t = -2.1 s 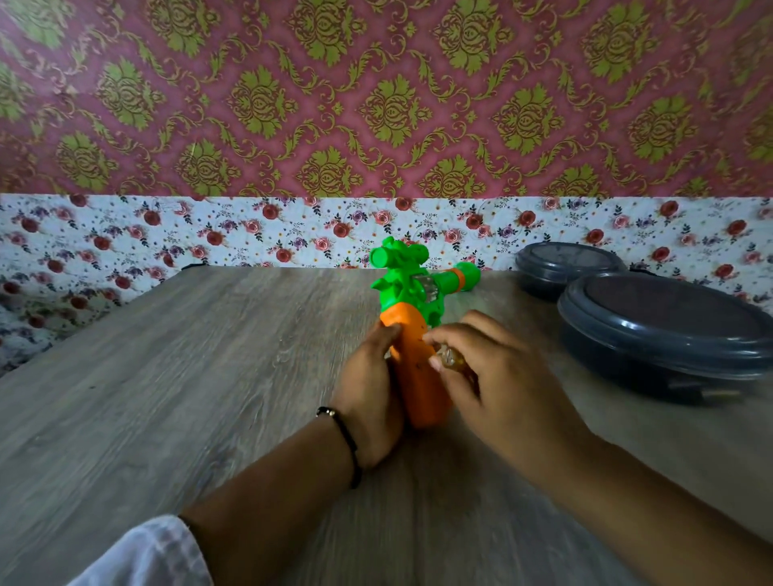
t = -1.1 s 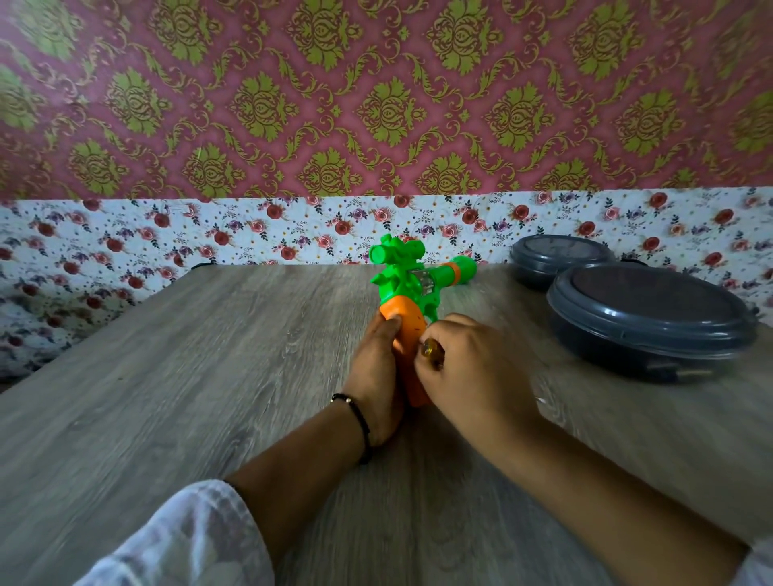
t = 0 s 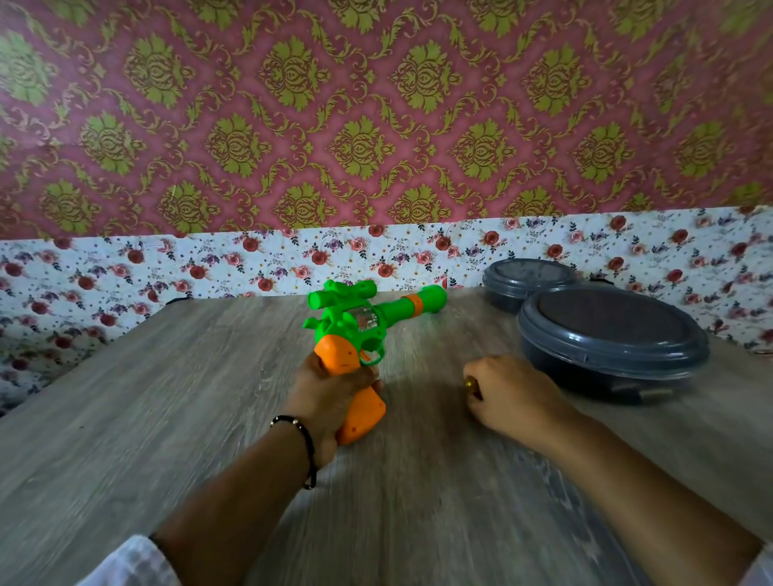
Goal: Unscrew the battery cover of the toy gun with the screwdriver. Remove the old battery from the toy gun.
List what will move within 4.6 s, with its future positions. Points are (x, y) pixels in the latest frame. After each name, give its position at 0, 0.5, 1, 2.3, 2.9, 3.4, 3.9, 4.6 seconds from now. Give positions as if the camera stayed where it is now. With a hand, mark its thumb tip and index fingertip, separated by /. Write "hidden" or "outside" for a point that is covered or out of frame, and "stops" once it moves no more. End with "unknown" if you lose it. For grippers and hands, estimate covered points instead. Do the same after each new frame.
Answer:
green and orange toy gun: (355, 335) (355, 334) (377, 334) (378, 336) (372, 334) (358, 329) (363, 333) (363, 333)
yellow screwdriver: (471, 385) (477, 375) (404, 399) (495, 381) (440, 363) (427, 298) (429, 318) (407, 346)
orange battery cover: (366, 404) (361, 401) (378, 398) (476, 383) stops
left hand: (377, 371)/(362, 347) (374, 366)/(364, 341) (338, 325)/(408, 349) (342, 328)/(393, 352) (343, 333)/(370, 344) (323, 332)/(361, 346) (326, 338)/(362, 349) (332, 344)/(370, 352)
right hand: (465, 386)/(481, 395) (460, 381)/(478, 392) (368, 397)/(387, 388) (471, 392)/(501, 392) (451, 273)/(426, 345) (408, 314)/(408, 290) (424, 304)/(412, 313) (375, 356)/(369, 351)

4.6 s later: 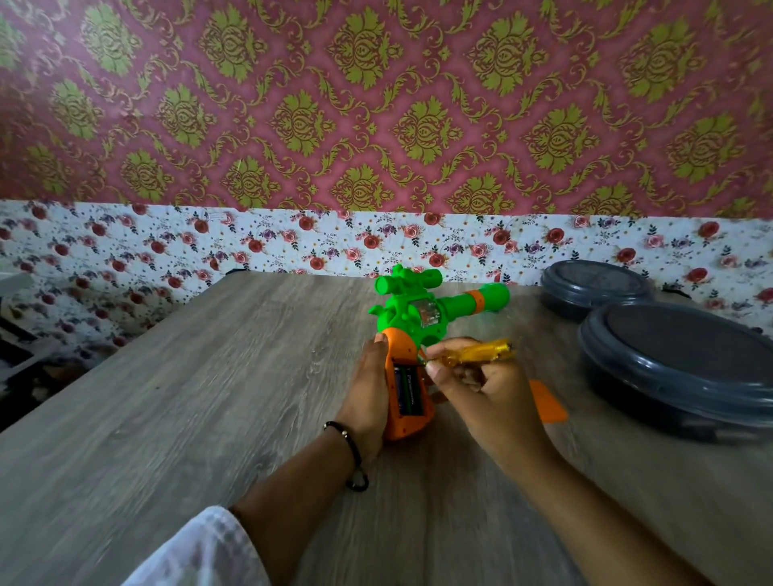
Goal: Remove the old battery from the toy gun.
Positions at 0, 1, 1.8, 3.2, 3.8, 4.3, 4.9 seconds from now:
yellow screwdriver: (465, 355) (464, 353) (460, 365) (498, 341) (511, 357) (521, 370) (516, 400)
blue AA battery: (415, 390) (415, 390) (415, 390) (415, 390) (453, 403) (481, 412) (506, 452)
left hand: (385, 339)/(421, 350) (400, 340)/(415, 335) (398, 339)/(413, 336) (396, 338)/(413, 334) (399, 339)/(421, 341) (399, 338)/(414, 335) (398, 337)/(405, 330)
right hand: (431, 362)/(425, 355) (424, 350)/(440, 377) (420, 355)/(442, 377) (453, 337)/(456, 346) unknown

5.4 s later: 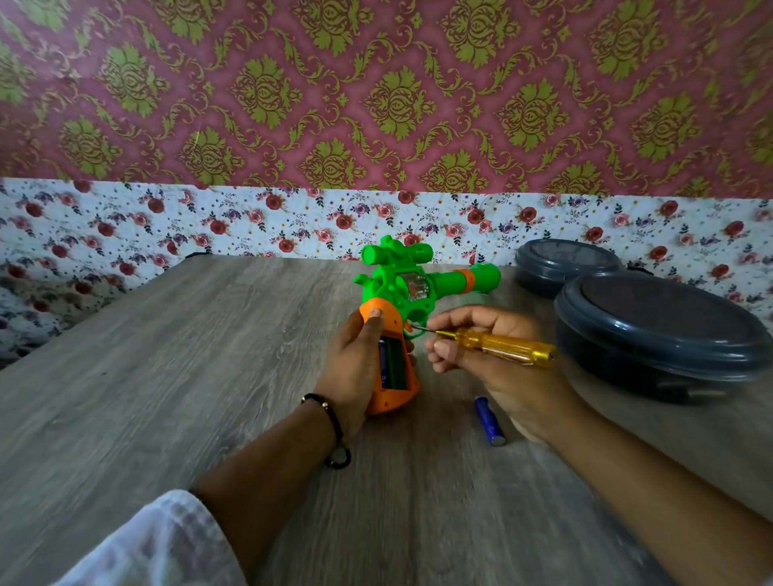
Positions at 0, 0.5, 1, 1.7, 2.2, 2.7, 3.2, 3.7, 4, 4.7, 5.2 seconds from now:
green and orange toy gun: (401, 302) (398, 301) (390, 301) (379, 304) (398, 299) stops
yellow screwdriver: (483, 343) (444, 323) (428, 285) (388, 266) (430, 342) (408, 381) (534, 293) (502, 363) (517, 358) (416, 393) (473, 314)
blue AA battery: (389, 362) (389, 362) (389, 362) (389, 362) (389, 362) (435, 347) (495, 327) (513, 420) stops
left hand: (378, 309)/(392, 305) (376, 306)/(397, 304) (368, 299)/(400, 302) (373, 305)/(402, 312) (369, 306)/(399, 314) (369, 307)/(395, 331) (368, 311)/(390, 317) (364, 310)/(379, 313) (365, 308)/(380, 312) (366, 311)/(396, 321) (369, 301)/(393, 316)
right hand: (432, 345)/(429, 329) (397, 331)/(392, 329) (382, 312)/(381, 319) (378, 300)/(382, 310) (392, 335)/(383, 327) (390, 357)/(388, 338) (480, 296)/(492, 280) (482, 391)/(482, 383) (490, 368)/(479, 364) (385, 367)/(370, 354) (409, 323)/(398, 334)

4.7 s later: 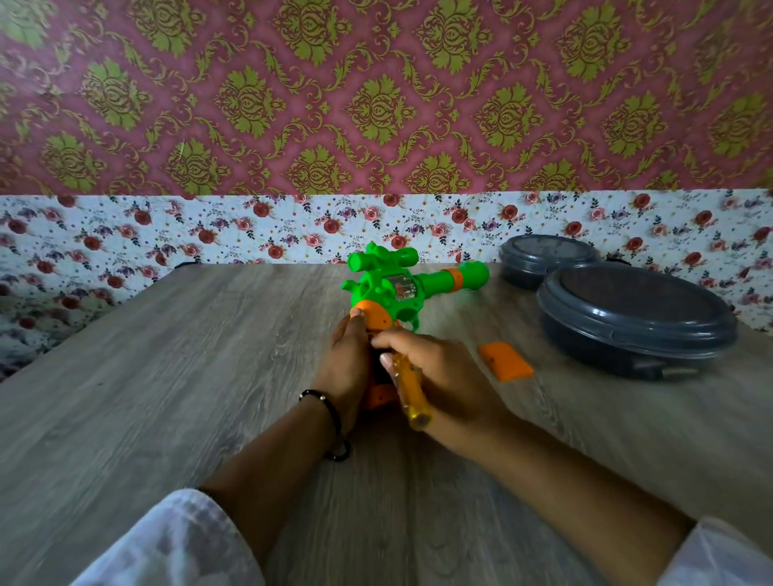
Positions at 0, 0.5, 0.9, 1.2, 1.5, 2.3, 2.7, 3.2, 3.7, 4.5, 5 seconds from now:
green and orange toy gun: (389, 303) (392, 302) (392, 300) (390, 299) (388, 300) (399, 297) (396, 298) (396, 299) (380, 304) (372, 317) (372, 318)
yellow screwdriver: (407, 384) (458, 306) (444, 311) (441, 299) (458, 291) (413, 353) (518, 319) (518, 367) (497, 329) (375, 469) (359, 463)
blue AA battery: (378, 365) (378, 365) (378, 365) (378, 365) (378, 365) (440, 361) (475, 358) (521, 411) (505, 401) stops
left hand: (357, 310)/(386, 319) (359, 300)/(383, 314) (365, 308)/(389, 311) (364, 307)/(390, 309) (390, 316)/(393, 310) (407, 316)/(406, 304) (388, 309)/(396, 302) (382, 308)/(390, 305) (381, 333)/(367, 321) (367, 338)/(345, 339) (368, 331)/(336, 311)
right hand: (377, 362)/(362, 350) (397, 318)/(388, 329) (390, 324)/(390, 326) (389, 313)/(391, 320) (405, 310)/(410, 312) (410, 347)/(410, 336) (483, 328)/(486, 315) (522, 382)/(516, 371) (506, 341)/(498, 341) (393, 433)/(361, 414) (417, 365)/(403, 366)

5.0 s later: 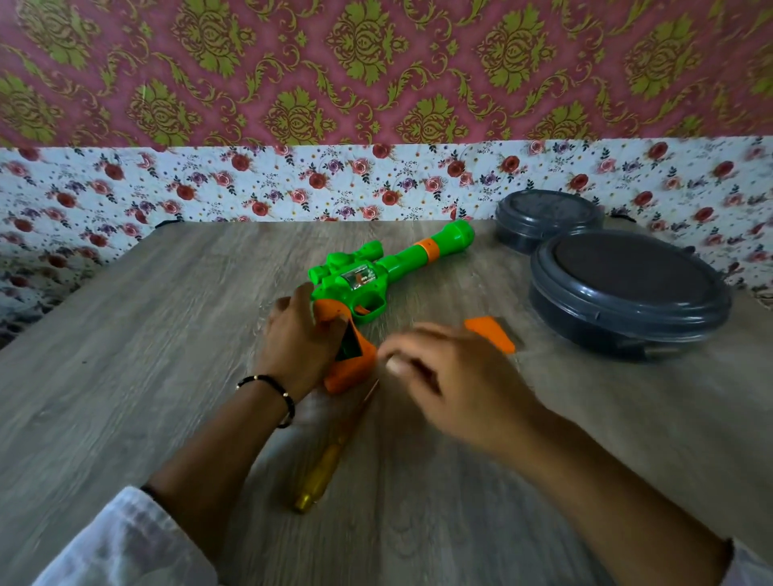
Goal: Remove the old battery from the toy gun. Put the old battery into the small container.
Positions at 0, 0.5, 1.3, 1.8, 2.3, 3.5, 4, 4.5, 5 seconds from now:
small round plastic container: (546, 227) (546, 227) (548, 235) (514, 282) (501, 280) (498, 296) (506, 289) (514, 287) (514, 287)
small round gray lid: (548, 208) (548, 208) (549, 214) (516, 255) (503, 259) (505, 234) (513, 222) (523, 234) (540, 230)
left hand: (347, 311)/(316, 287) (513, 246)/(511, 216) (536, 246)/(540, 218) (506, 296)/(512, 255) (476, 318)/(442, 240) (480, 323)/(439, 241) (486, 318)/(452, 246) (473, 321)/(446, 234) (485, 418)/(475, 284)
right hand: (388, 359)/(377, 356) (603, 320)/(575, 284) (563, 330)/(563, 297) (556, 282)/(557, 261) (485, 304)/(501, 252) (493, 246)/(500, 220) (504, 226)/(512, 210) (508, 240)/(513, 223) (473, 394)/(481, 364)

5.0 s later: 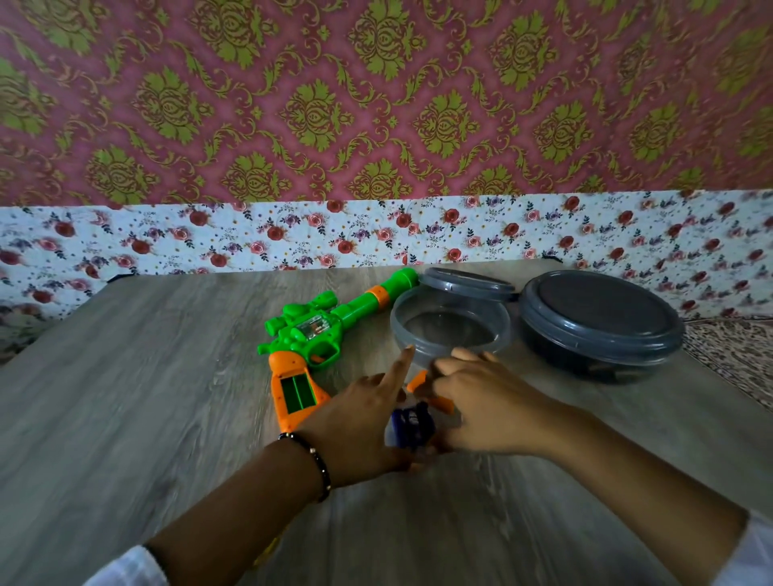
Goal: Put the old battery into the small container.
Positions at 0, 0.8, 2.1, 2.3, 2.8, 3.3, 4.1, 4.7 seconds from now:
blue AA battery: (401, 428) (438, 311) (430, 333) (430, 333) hidden hidden hidden hidden
blue AA battery: (412, 425) (452, 312) (441, 334) (441, 334) hidden hidden hidden hidden
blue AA battery: (424, 422) (466, 311) (474, 336) (474, 336) hidden hidden hidden hidden
small round gray lid: (469, 283) (469, 283) (465, 279) (462, 279) (452, 294) (452, 303) stops
left hand: (429, 456)/(415, 332) (448, 327)/(445, 242) (441, 350)/(406, 285) (439, 349)/(403, 285) (436, 352)/(408, 289) (431, 364)/(426, 277) (418, 346)/(426, 296) (389, 370)/(406, 328)
right hand: (418, 434)/(425, 404) (456, 332)/(467, 302) (460, 301)/(469, 277) (466, 299)/(462, 267) (440, 345)/(432, 321) (440, 312)/(449, 296) (443, 364)/(437, 298) (440, 367)/(442, 309)

